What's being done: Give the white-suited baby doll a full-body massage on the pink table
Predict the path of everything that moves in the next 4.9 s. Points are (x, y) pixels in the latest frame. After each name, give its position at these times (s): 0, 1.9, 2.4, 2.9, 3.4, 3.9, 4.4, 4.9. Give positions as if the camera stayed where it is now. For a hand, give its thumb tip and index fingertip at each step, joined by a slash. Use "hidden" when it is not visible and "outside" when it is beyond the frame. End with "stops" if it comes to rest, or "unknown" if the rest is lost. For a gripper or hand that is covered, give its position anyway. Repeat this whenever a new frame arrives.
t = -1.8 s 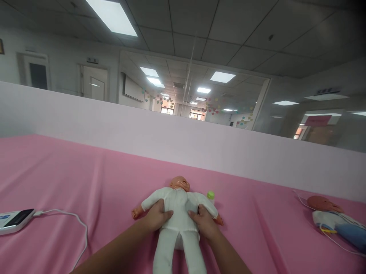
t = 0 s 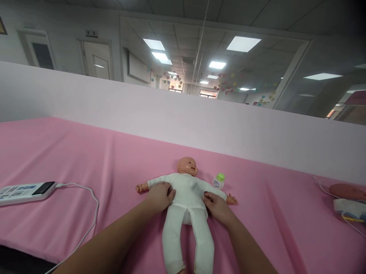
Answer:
left hand: (174, 190)/(170, 195) outside outside unknown

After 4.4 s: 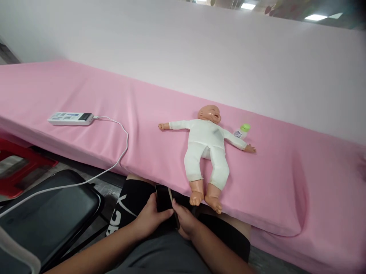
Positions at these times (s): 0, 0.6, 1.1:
black smartphone: (166, 205) (172, 208) (172, 210)
left hand: (172, 208)/(165, 194) (172, 182)/(172, 184) unknown
right hand: (172, 199)/(160, 201) (176, 195)/(165, 203) (179, 195)/(166, 203)

